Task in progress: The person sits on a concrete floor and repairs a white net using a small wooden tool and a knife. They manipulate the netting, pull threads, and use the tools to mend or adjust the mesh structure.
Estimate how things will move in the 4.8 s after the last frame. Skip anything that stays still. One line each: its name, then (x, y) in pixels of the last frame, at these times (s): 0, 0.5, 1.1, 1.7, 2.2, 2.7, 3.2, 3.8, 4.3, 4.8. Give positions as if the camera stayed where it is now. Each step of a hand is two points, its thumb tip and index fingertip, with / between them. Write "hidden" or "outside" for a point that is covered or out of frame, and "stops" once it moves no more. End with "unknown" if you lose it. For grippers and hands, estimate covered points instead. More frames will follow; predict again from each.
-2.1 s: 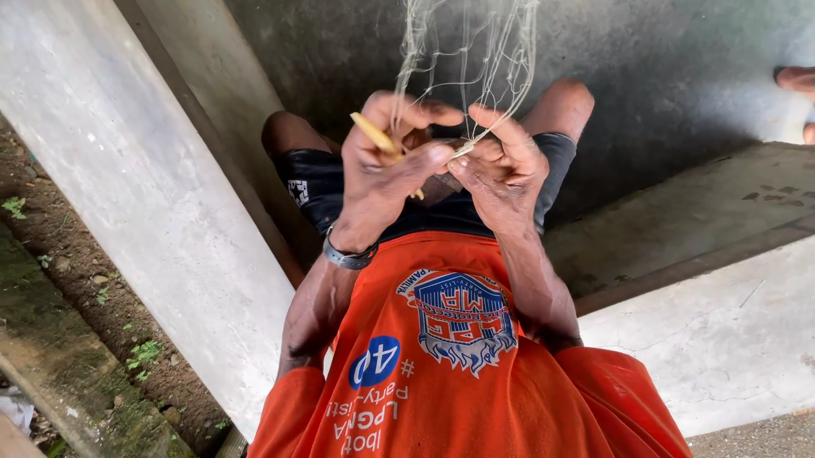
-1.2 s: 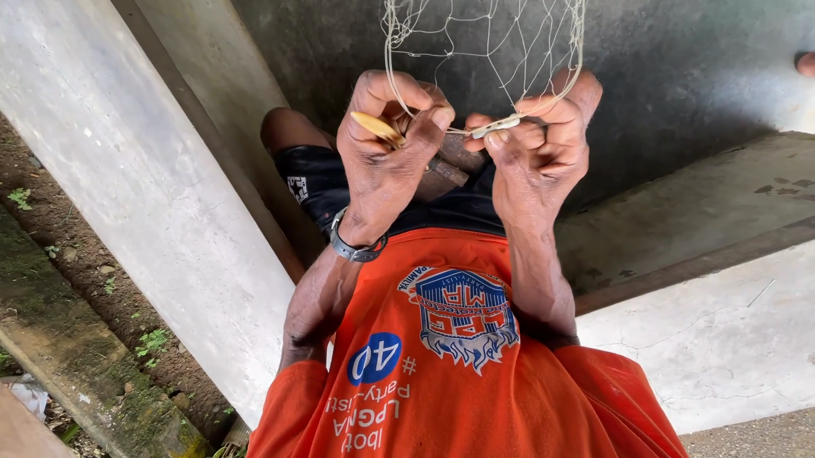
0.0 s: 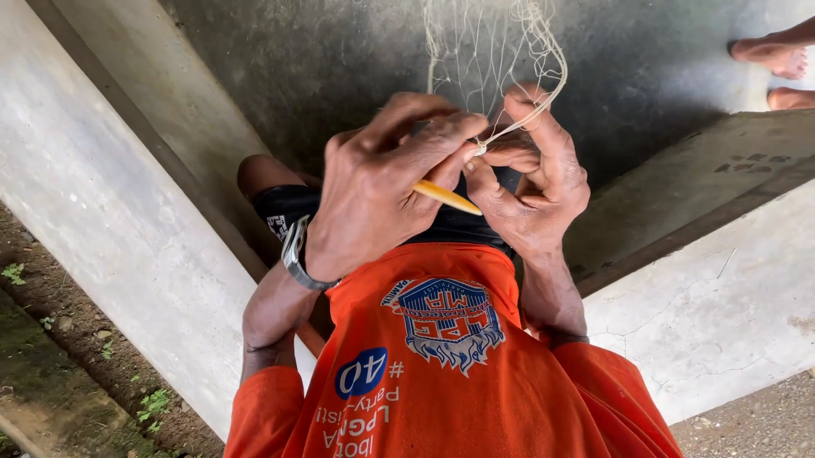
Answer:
white net: (494, 66) (499, 68) (482, 73) (469, 71) (481, 73) (464, 78) (466, 65) (487, 67) (471, 68) (479, 74)
wooden netting needle: (430, 191) (459, 182) (439, 163) (448, 167) (436, 147) (435, 141) (434, 169) (434, 169) (425, 133) (338, 170)
left hand: (462, 139)/(472, 119) (473, 149)/(461, 152) (462, 153)/(449, 158) (444, 150)/(443, 152) (441, 143)/(444, 145) (429, 143)/(432, 137) (441, 129)/(453, 131) (455, 124)/(475, 95) (467, 133)/(465, 126) (382, 126)/(391, 133)
right hand: (475, 156)/(508, 109) (470, 161)/(501, 123) (471, 165)/(501, 113) (473, 163)/(476, 122) (474, 148)/(482, 123) (460, 152)/(469, 128) (471, 149)/(481, 117) (494, 137)/(493, 117) (480, 148)/(483, 128) (503, 141)/(501, 129)

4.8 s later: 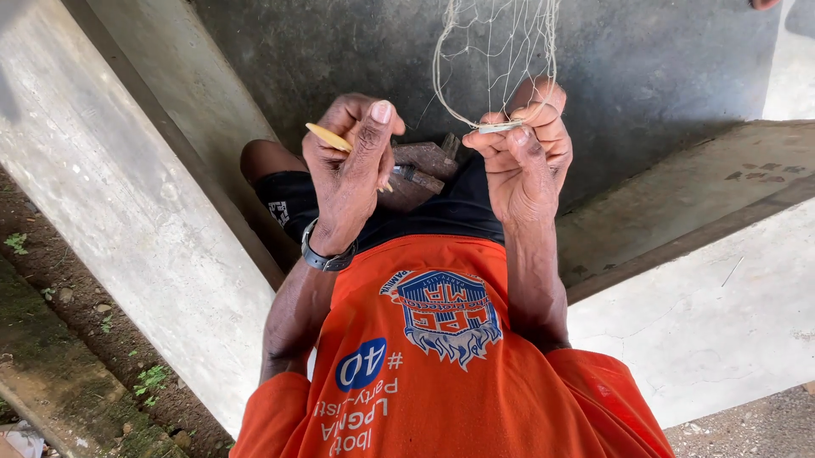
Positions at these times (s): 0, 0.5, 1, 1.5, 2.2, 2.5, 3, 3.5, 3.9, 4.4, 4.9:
white net: (497, 61) (482, 67) (498, 70) (560, 74) (546, 67) (544, 73) (498, 65) (569, 47) (577, 49) (578, 47) (538, 66)
wooden netting needle: (346, 151) (386, 153) (397, 175) (368, 208) (418, 204) (420, 167) (456, 165) (583, 360) outside (625, 320) (449, 157)
left hand: (394, 109)/(403, 116) (433, 132)/(436, 125) (448, 158)/(456, 147) (373, 214)/(414, 173) (441, 199)/(464, 183) (449, 161)/(462, 142) (470, 169)/(483, 151) (614, 370)/(620, 386) outside (686, 359)/(754, 360) (474, 153)/(507, 164)
right hand: (516, 133)/(515, 120) (503, 151)/(510, 131) (524, 152)/(521, 140) (573, 155)/(569, 146) (573, 153)/(564, 144) (564, 161)/(556, 151) (510, 167)/(516, 157) (557, 151)/(564, 144) (530, 166)/(573, 151) (531, 163)/(580, 144) (493, 195)/(538, 170)

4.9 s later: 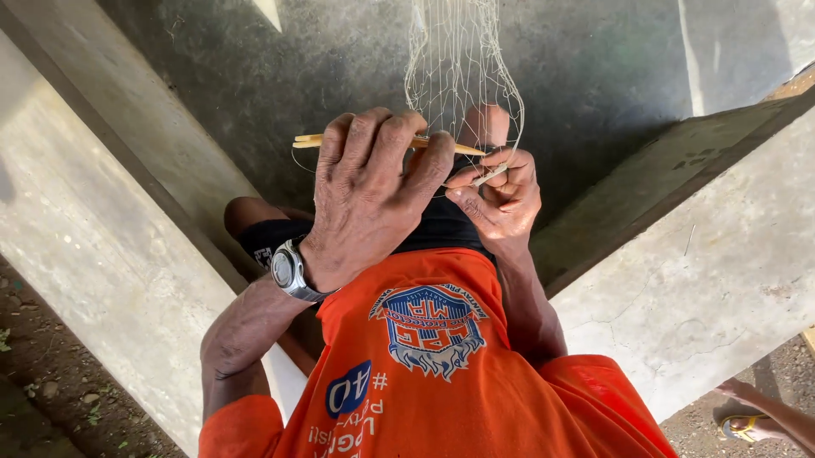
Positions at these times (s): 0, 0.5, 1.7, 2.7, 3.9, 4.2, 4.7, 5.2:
white net: (461, 79) (441, 89) (461, 109) (467, 100) (444, 77) (445, 83) (434, 101) (433, 94)
wooden netting needle: (388, 142) (429, 183) (476, 336) (485, 275) (422, 363) (404, 181) (377, 159) (436, 330)
left hand: (408, 136)/(436, 141) (450, 185)/(474, 177) (462, 329)/(482, 326) (479, 277)/(488, 281) (437, 364)/(442, 376) (377, 189)/(397, 182) (389, 158)/(406, 158) (385, 286)/(428, 294)
right hand: (449, 192)/(481, 164) (455, 187)/(462, 174) (466, 192)/(489, 158) (472, 186)/(486, 168) (459, 135)/(450, 147) (462, 145)/(447, 159) (452, 163)/(433, 171) (450, 141)/(447, 159)

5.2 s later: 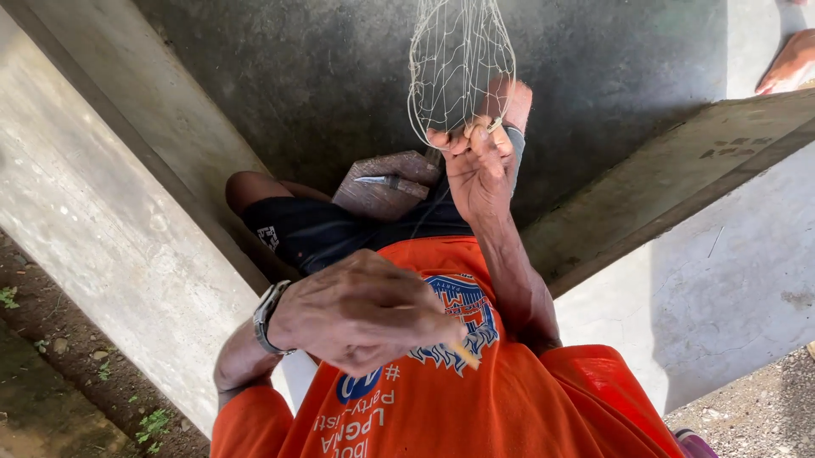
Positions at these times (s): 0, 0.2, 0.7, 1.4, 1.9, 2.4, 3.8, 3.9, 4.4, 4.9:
white net: (462, 73) (467, 65) (465, 75) (455, 82) (453, 71) (449, 79) (489, 60) (481, 54) (477, 70) (452, 74)
wooden netting needle: (456, 349) (345, 188) (384, 134) (384, 147) (458, 187) (432, 235) (371, 358) (419, 335) (394, 145) (392, 137)
left hand: (402, 295)/(450, 309) (356, 168)/(392, 171) (399, 144)/(432, 140) (414, 147)/(435, 146) (483, 254)/(499, 254) (429, 208)/(439, 179) (413, 407)/(412, 351) (439, 357)/(429, 291) (397, 139)/(430, 141) (427, 146)/(429, 149)
right hand: (477, 128)/(472, 148) (481, 129)/(482, 127) (472, 148)/(460, 150) (465, 153)/(458, 158) (455, 141)/(448, 139) (456, 147)/(449, 146) (493, 126)/(477, 148) (492, 124)/(479, 148) (485, 149)/(471, 160) (468, 161)/(458, 165)

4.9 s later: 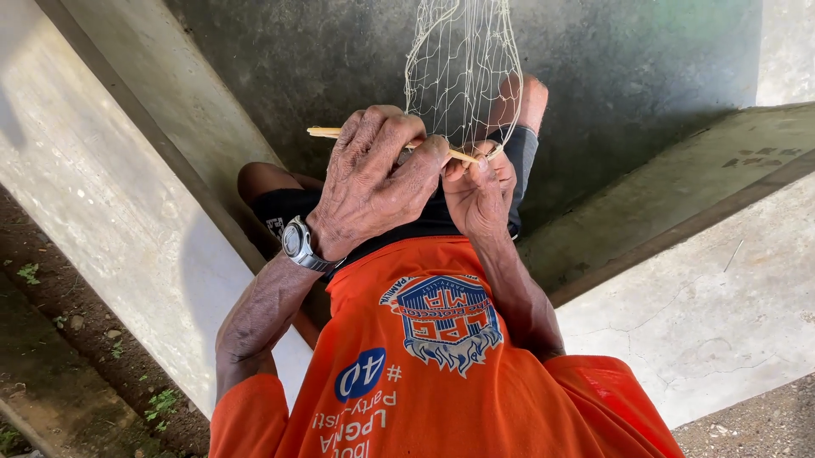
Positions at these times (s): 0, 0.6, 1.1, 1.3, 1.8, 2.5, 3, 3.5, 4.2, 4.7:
white net: (463, 76) (473, 61) (486, 77) (492, 82) (521, 81) (507, 88) (485, 50) (497, 82) (526, 79) (520, 66)
wooden netting needle: (397, 140) (475, 251) (403, 233) (444, 254) (397, 202) (439, 142) (436, 275) (397, 202) (462, 281) (450, 271)
left hand: (432, 151)/(435, 154) (472, 287)/(480, 290) (415, 228)/(430, 210) (443, 256)/(448, 241) (430, 192)/(449, 191) (468, 163)/(485, 168) (462, 296)/(475, 301) (429, 197)/(432, 179) (464, 280)/(479, 262) (434, 269)/(440, 260)
right hand: (476, 165)/(466, 169) (462, 126)/(457, 128) (487, 145)/(478, 143) (491, 157)/(487, 148) (532, 155)/(514, 162) (516, 170)/(502, 175) (514, 147)/(498, 149) (500, 158)/(487, 160) (505, 153)/(506, 145) (525, 138)/(513, 138)

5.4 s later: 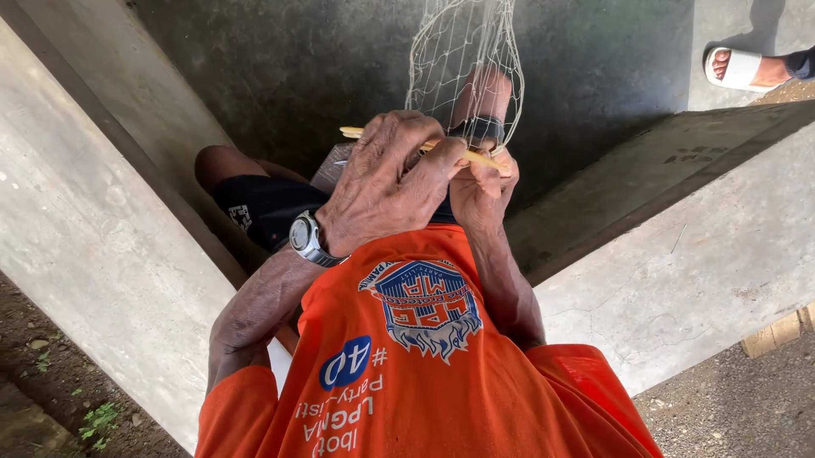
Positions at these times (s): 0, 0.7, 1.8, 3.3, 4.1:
white net: (466, 74) (476, 26) (475, 86) (486, 96) (502, 99)
wooden netting needle: (427, 146) (415, 197) (394, 197) stops
small knife: (357, 168) (357, 168) (357, 154) (445, 164) (348, 233)
left hand: (457, 156)/(461, 147) (396, 189)/(403, 185) (370, 155)/(358, 164) (439, 170)/(450, 191) (350, 223)/(359, 249)
right hand: (478, 156)/(469, 153) (473, 103)/(467, 106) (450, 173)/(453, 166) (459, 180)/(458, 171) (482, 152)/(481, 146)

